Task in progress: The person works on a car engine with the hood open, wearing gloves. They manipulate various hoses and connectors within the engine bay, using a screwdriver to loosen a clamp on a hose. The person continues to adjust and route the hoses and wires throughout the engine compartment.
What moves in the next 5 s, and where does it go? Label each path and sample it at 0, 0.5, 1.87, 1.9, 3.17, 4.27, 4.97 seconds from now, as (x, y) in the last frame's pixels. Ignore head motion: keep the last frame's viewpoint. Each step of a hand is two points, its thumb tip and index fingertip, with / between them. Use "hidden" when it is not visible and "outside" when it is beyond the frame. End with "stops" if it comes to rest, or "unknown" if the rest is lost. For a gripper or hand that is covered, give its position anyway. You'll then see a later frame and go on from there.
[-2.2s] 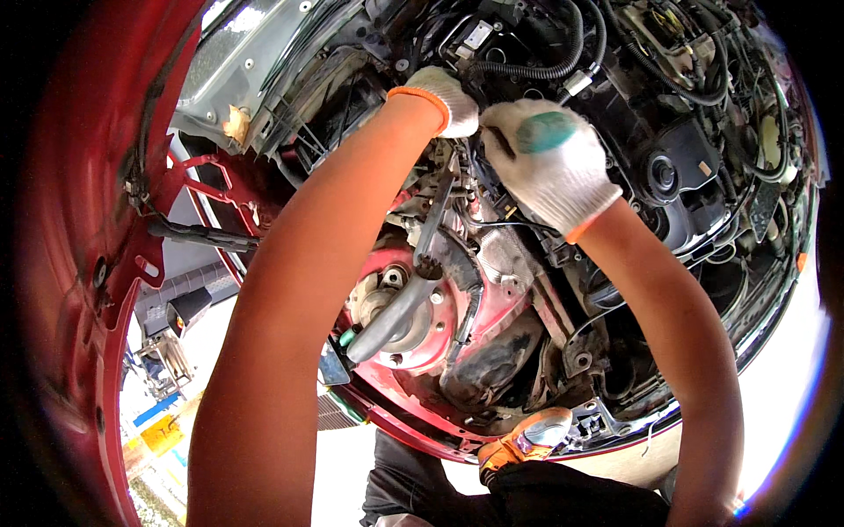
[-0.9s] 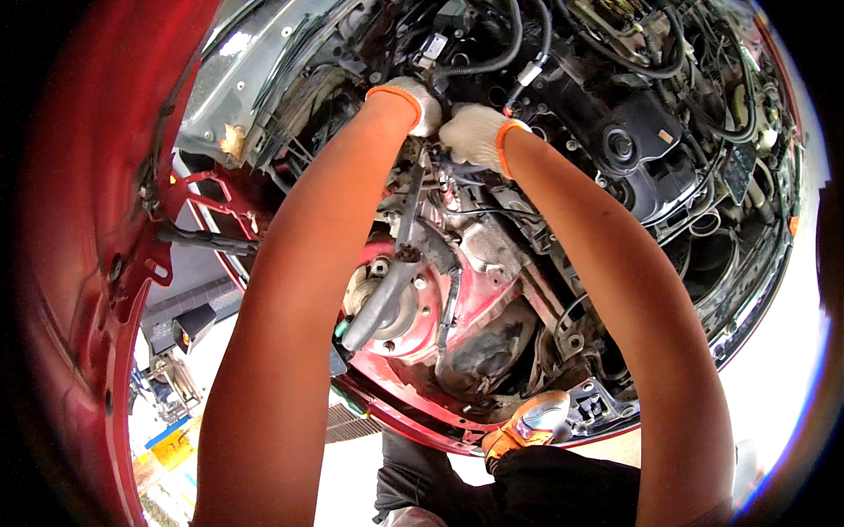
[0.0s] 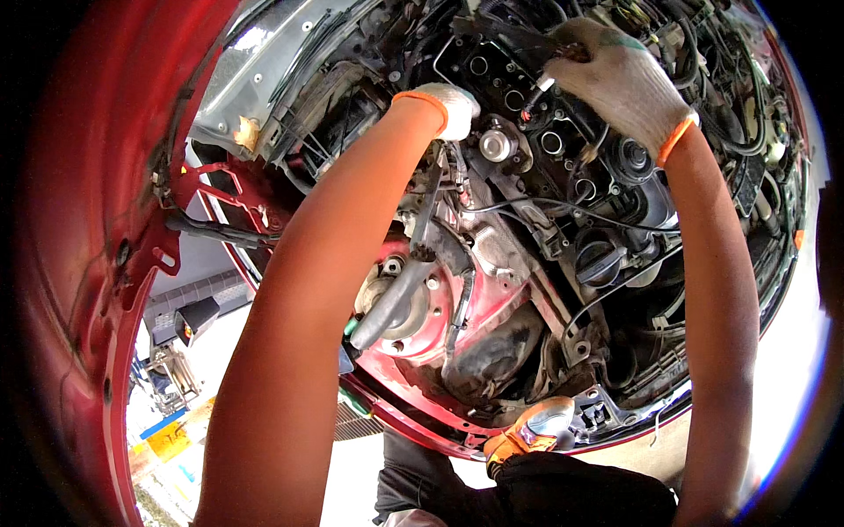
black corrugated wiring harness with orange connector: (508, 37) (510, 58) (508, 64) (509, 64) (495, 56) (499, 55) (496, 48)
left hand: (444, 125)/(456, 118) (451, 133)/(452, 126) (446, 69)/(436, 71) (443, 61)/(434, 63) (462, 54)/(449, 51) (451, 51)/(440, 51) (458, 59)/(449, 55)
right hand: (552, 77)/(554, 56) (575, 89)/(582, 73) (571, 90)/(579, 78) (571, 90)/(579, 79) (510, 124)/(514, 120) (494, 122)/(494, 118) (483, 129)/(502, 122)

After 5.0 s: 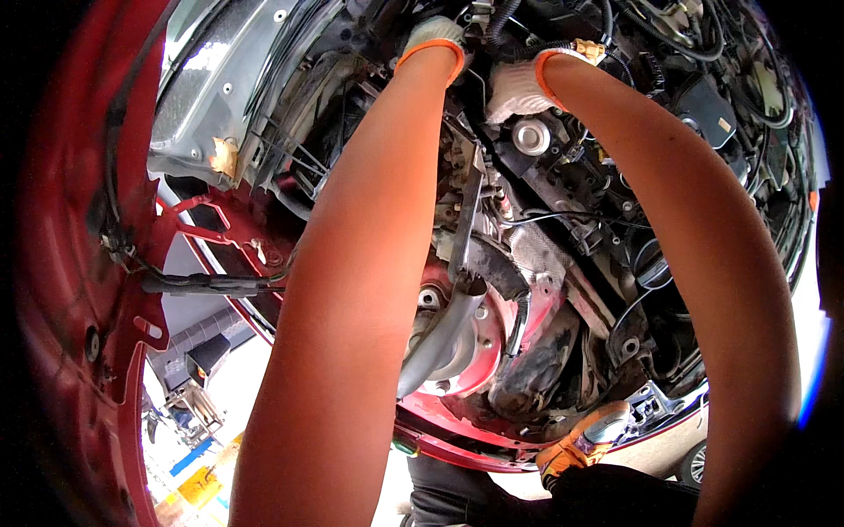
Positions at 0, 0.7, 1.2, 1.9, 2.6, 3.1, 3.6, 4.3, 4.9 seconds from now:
black corrugated wiring harness with orange connector: (498, 26) (482, 50) (510, 51) hidden hidden hidden (446, 47) (444, 56) (434, 59)
left hand: (454, 44)/(443, 41) (441, 51)/(435, 43) (477, 38)/(463, 36) (468, 23)/(458, 7) (464, 46)/(450, 33) (474, 30)/(459, 16) (441, 42)/(433, 41) (448, 51)/(434, 53) (435, 48)/(432, 52)
right hand: (499, 118)/(518, 108) (506, 123)/(509, 120) (531, 134)/(527, 128) (520, 138)/(509, 110) (508, 123)/(501, 115) (522, 143)/(515, 129) (513, 142)/(512, 131) (493, 141)/(489, 129) (495, 152)/(485, 135)

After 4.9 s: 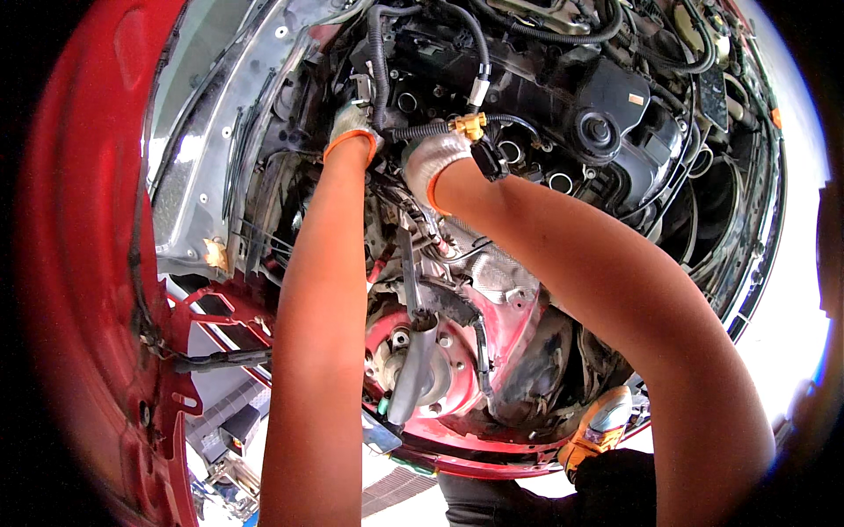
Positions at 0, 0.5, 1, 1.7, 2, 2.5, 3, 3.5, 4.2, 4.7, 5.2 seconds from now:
black corrugated wiring harness with orange connector: (382, 116) (406, 94) (409, 98) (404, 103) (406, 106) (408, 104) (391, 108) (395, 100) (387, 97) (366, 101) (391, 106)
left hand: (380, 106)/(380, 109) (405, 105)/(390, 95) (400, 97)/(386, 98) (396, 103)/(386, 93) (401, 102)/(390, 92) (398, 110)/(384, 94) (386, 110)/(376, 107) (407, 101)/(390, 95) (404, 106)/(386, 92) (398, 108)/(384, 98) (394, 106)/(384, 108)
right hand: (446, 194)/(436, 179) (464, 159)/(462, 158) (464, 162)/(466, 158) (462, 181)/(448, 168) (463, 176)/(457, 170) (461, 173)/(454, 160) (460, 193)/(449, 179) (467, 185)/(456, 172) (469, 151)/(465, 150) (466, 169)/(462, 164) (455, 184)/(447, 174)

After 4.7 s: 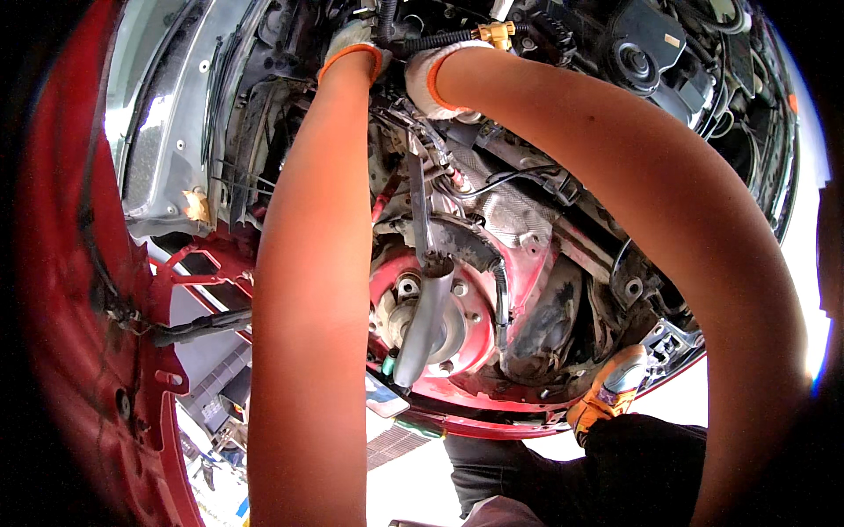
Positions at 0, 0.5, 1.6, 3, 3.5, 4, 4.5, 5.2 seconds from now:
black corrugated wiring harness with orange connector: (389, 36) (416, 40) (378, 50) (379, 52) (360, 48) (385, 53) (381, 44) (407, 39)
left hand: (422, 45)/(408, 35) (420, 39)/(408, 42) (390, 43)/(388, 49) (388, 52)/(379, 53) (368, 45)/(364, 47) (404, 43)/(397, 44) (392, 41)/(389, 44) (410, 29)/(411, 34)
right hand: (494, 108)/(489, 102) (484, 119)/(474, 109) (441, 116)/(437, 106) (440, 129)/(435, 118) (426, 126)/(419, 115) (470, 104)/(469, 96) (451, 118)/(446, 108) (463, 122)/(456, 108)

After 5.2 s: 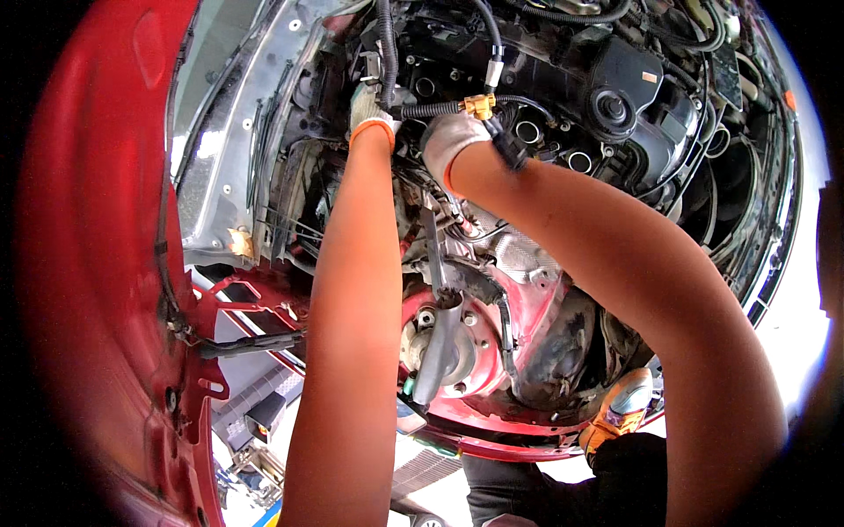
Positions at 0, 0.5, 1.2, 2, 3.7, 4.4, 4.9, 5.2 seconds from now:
black corrugated wiring harness with orange connector: (389, 97) (374, 116) hidden hidden (352, 75) (349, 76) (340, 71) (350, 77)
black hose with white band: (494, 37) hidden hidden hidden outside (468, 14) (459, 16) (453, 17)
left hand: (391, 87)/(392, 91) (302, 145)/(325, 125) (341, 449)/(341, 434) (330, 432)/(334, 409) (367, 91)/(341, 96) (362, 92)/(336, 95) (347, 92)/(326, 92) (366, 102)/(346, 105)
right hand: (449, 172)/(442, 159) (456, 164)/(446, 151) (456, 143)/(452, 137) (482, 133)/(482, 127) (488, 16)/(483, 0) (467, 44)/(488, 33) (458, 49)/(481, 34) (454, 52)/(476, 34)

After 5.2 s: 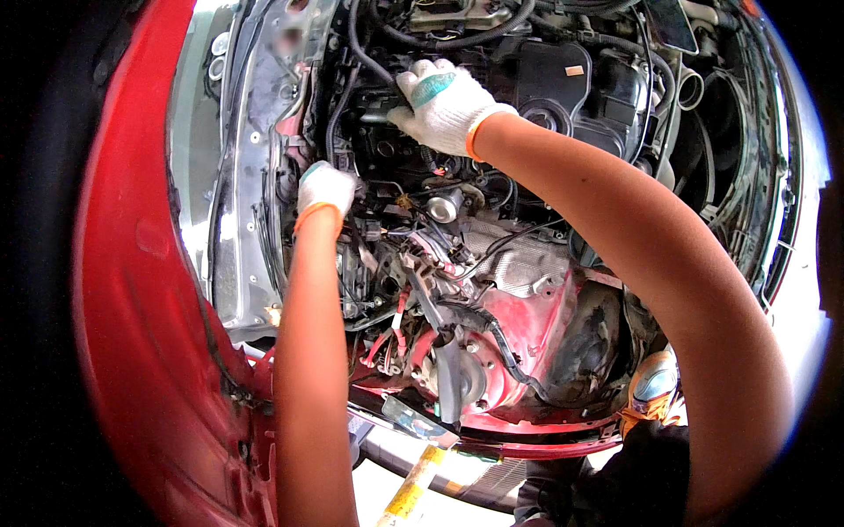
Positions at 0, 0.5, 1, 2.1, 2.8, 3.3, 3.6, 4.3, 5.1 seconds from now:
black corrugated wiring harness with orange connector: (331, 148) (340, 135) (343, 133) (345, 131) (343, 133) (345, 131) (344, 133) (339, 137) (347, 134)
left hand: (349, 171)/(334, 176) (343, 152)/(333, 155) (338, 159)/(337, 159) (334, 155)/(331, 155) (361, 159)/(324, 155) (343, 160)/(328, 158) (343, 162)/(327, 159) (357, 164)/(333, 164) (363, 154)/(346, 155)
right hand: (399, 113)/(415, 84) (402, 113)/(415, 83) (395, 117)/(410, 88) (403, 118)/(416, 85) (405, 123)/(416, 84) (401, 127)/(408, 86) (401, 126)/(409, 88) (399, 131)/(407, 92) (406, 121)/(420, 84)

